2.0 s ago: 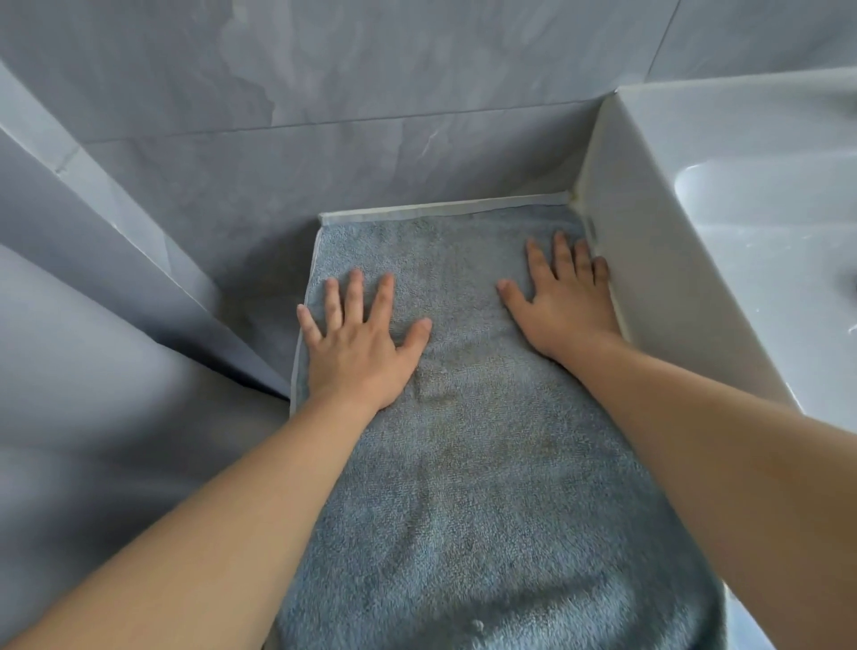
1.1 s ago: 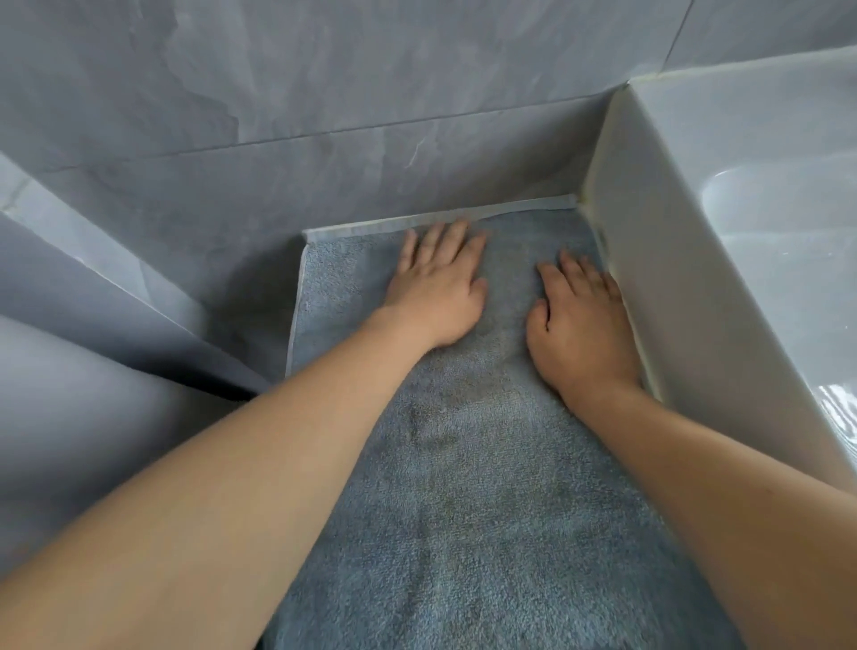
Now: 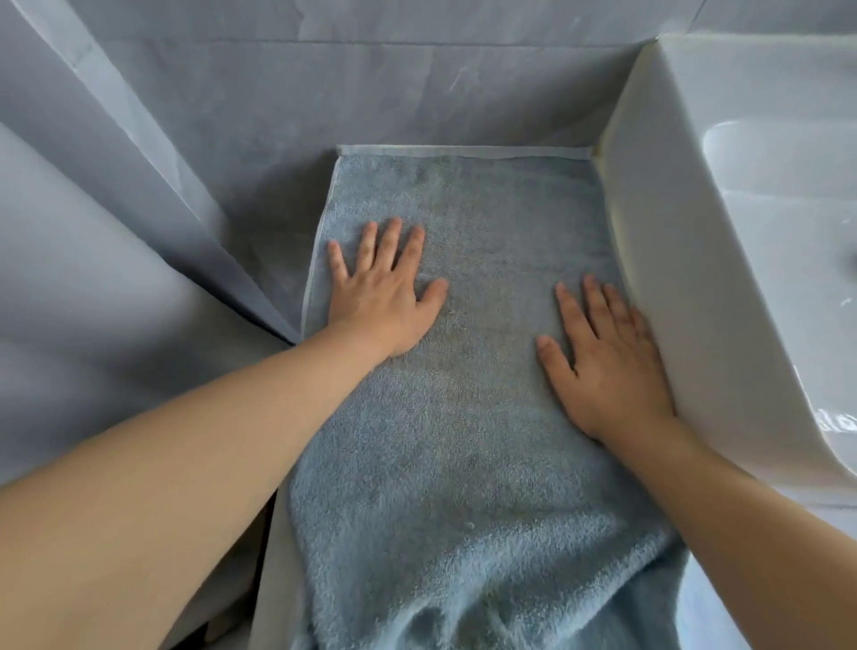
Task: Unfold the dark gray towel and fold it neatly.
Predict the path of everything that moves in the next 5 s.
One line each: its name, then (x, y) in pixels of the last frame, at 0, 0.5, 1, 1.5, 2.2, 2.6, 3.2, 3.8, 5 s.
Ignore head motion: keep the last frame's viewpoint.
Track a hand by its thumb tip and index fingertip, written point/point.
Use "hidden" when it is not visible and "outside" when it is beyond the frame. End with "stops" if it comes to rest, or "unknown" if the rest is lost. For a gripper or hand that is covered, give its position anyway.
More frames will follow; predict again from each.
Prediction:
dark gray towel with striped border: (475, 395) (475, 395) (469, 437) (470, 465) (478, 500) (497, 534) (509, 568) (513, 483) (468, 308)
left hand: (440, 273)/(413, 221) (301, 435)/(281, 406) (331, 480)/(344, 470) (307, 614)/(304, 607) outside outside outside (230, 644)/(234, 586) (349, 147)/(351, 156)
right hand: (546, 335)/(564, 282) (493, 354)/(507, 291) (451, 405)/(462, 337) (453, 404)/(461, 339) outside/(711, 627) outside outside outside (587, 168)/(594, 154)

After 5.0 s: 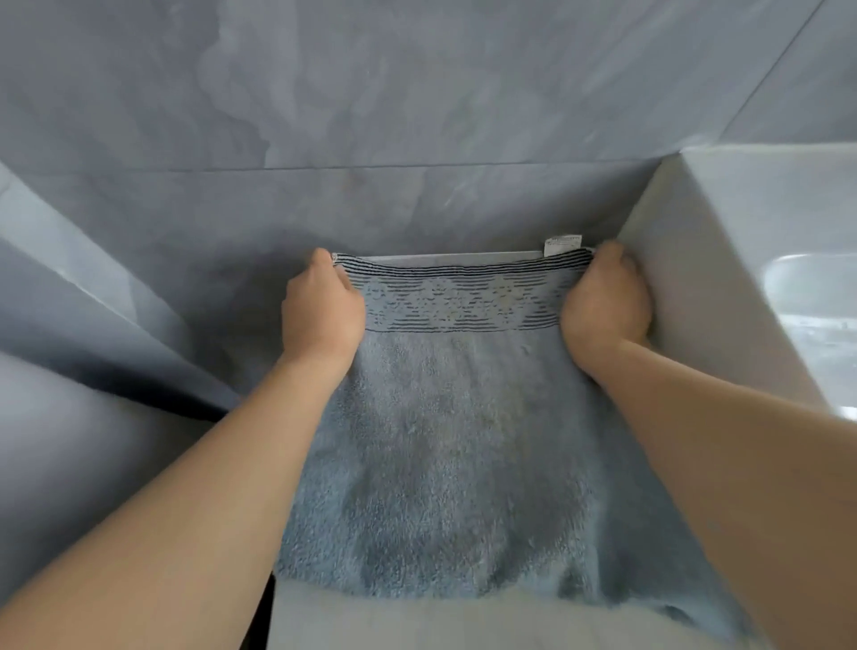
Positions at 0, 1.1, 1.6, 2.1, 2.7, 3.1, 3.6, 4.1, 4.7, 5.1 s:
dark gray towel with striped border: (475, 429) (467, 421) (458, 423) (457, 426) (454, 445) (441, 450) (473, 441) (470, 437) (448, 432) (488, 435)
left hand: (328, 268)/(331, 278) (343, 269)/(323, 268) (322, 257)/(308, 268) (329, 452)/(323, 464) (320, 513)/(287, 548) (246, 494)/(215, 560) (299, 416)/(287, 457) (324, 272)/(307, 289) (323, 305)/(329, 282) (413, 365)/(383, 314)
right hand: (604, 277)/(609, 257) (559, 273)/(584, 245) (444, 310)/(449, 265) (448, 308)/(457, 261) (377, 331)/(368, 285) (378, 332)/(368, 284) (378, 327)/(371, 278) (427, 298)/(442, 261) (432, 292)/(441, 266) (595, 407)/(632, 357)

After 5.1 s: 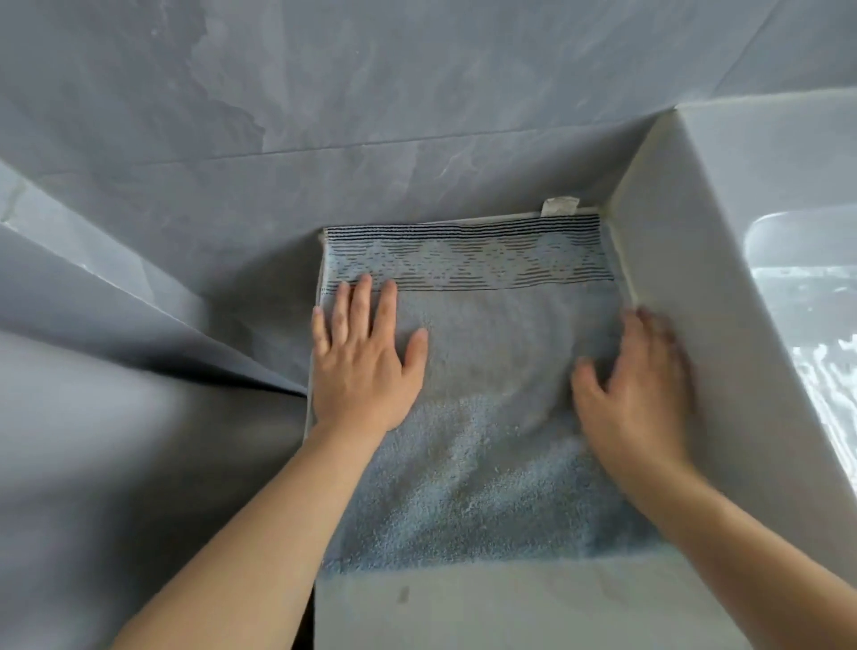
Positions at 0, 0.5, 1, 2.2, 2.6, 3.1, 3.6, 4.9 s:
dark gray towel with striped border: (489, 389) (490, 427) (514, 434) (483, 383) (483, 383) (489, 371) (566, 628) outside
left hand: (418, 331)/(386, 284) (547, 341)/(542, 295) (604, 363)/(569, 287) (398, 471)/(357, 402) (381, 600)/(411, 513) (376, 534)/(390, 493) outside outside/(394, 633)
right hand: (584, 359)/(619, 311) (634, 504)/(649, 499) (694, 525)/(694, 493) (555, 465)/(557, 389) (609, 580)/(581, 481) (647, 528)/(617, 487) outside (686, 615)/(664, 556)

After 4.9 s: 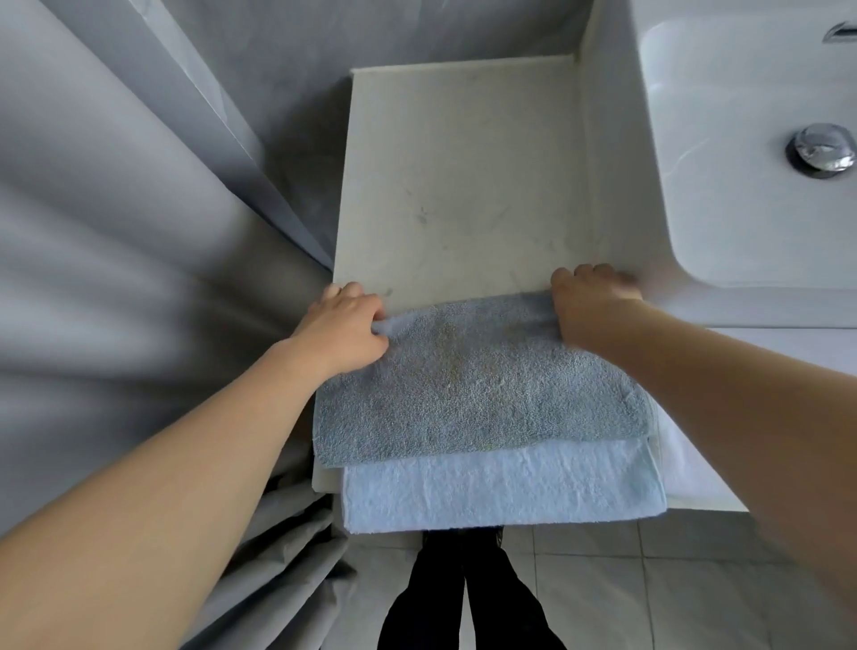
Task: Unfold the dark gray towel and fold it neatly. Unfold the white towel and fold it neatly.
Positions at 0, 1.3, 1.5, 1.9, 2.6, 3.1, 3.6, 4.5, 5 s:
dark gray towel with striped border: (479, 379) (495, 438) (502, 435) (497, 427) stops
left hand: (381, 333)/(380, 316) (369, 387)/(354, 369) (389, 363)/(385, 363) (382, 358)/(352, 334) (546, 410)/(532, 350) outside outside outside outside
right hand: (572, 314)/(568, 287) (638, 401)/(633, 371) (640, 354)/(638, 375) (609, 373)/(633, 314) (655, 412)/(664, 360) outside outside outside outside

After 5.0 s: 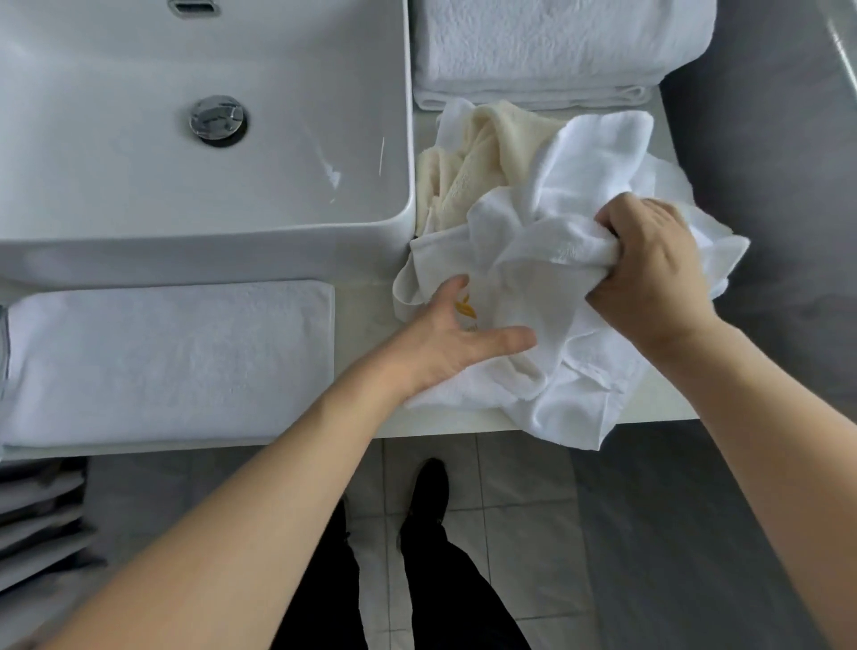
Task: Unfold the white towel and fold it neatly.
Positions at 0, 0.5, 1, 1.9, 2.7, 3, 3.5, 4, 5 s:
white towel with gold hotel logo: (549, 261) (541, 290) (535, 241) (423, 277) (38, 231) outside (75, 311) (128, 306) (161, 277)
left hand: (540, 336)/(484, 273) (498, 341)/(449, 360) (441, 333)/(457, 315) (304, 289)/(329, 293) unknown
right hand: (598, 256)/(605, 240) (643, 263)/(629, 231) (678, 146)/(681, 133) (458, 259)/(476, 275) outside outside outside outside (9, 102)/(46, 77)

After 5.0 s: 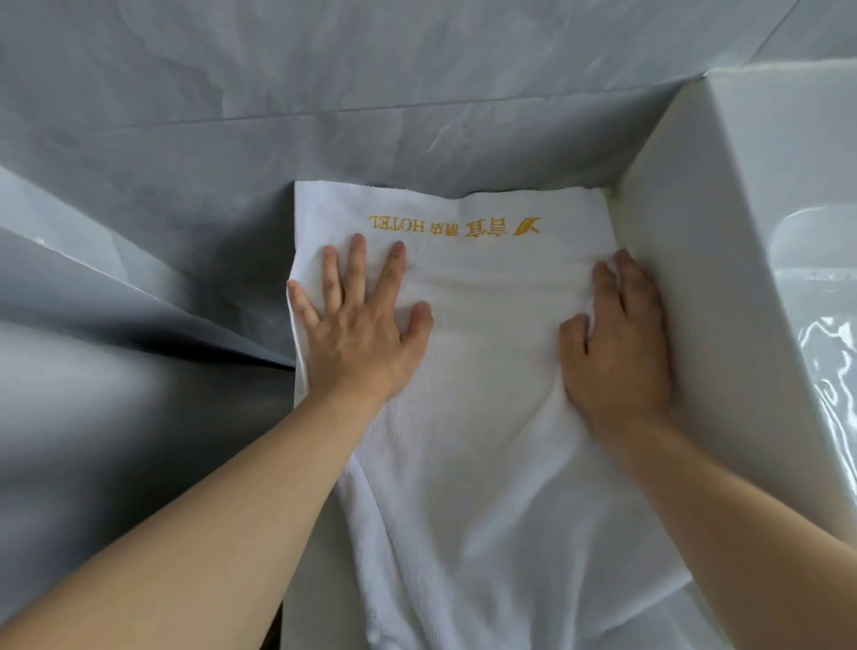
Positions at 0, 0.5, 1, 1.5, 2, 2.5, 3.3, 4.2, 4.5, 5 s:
white towel with gold hotel logo: (489, 429) (489, 429) (489, 429) (489, 429) (521, 444) (520, 457) (510, 441) (513, 428) (490, 447) (501, 439)
left hand: (418, 301)/(392, 242) (396, 320)/(367, 259) (398, 402)/(362, 338) (391, 397)/(364, 337) (355, 536)/(370, 548) (293, 519)/(299, 542) (329, 521)/(316, 524) outside outside outside
right hand: (584, 313)/(607, 267) (584, 312)/(600, 271) (593, 319)/(614, 261) (526, 452)/(528, 380) (531, 441)/(528, 372) (540, 434)/(531, 366) (551, 417)/(542, 362) outside outside outside

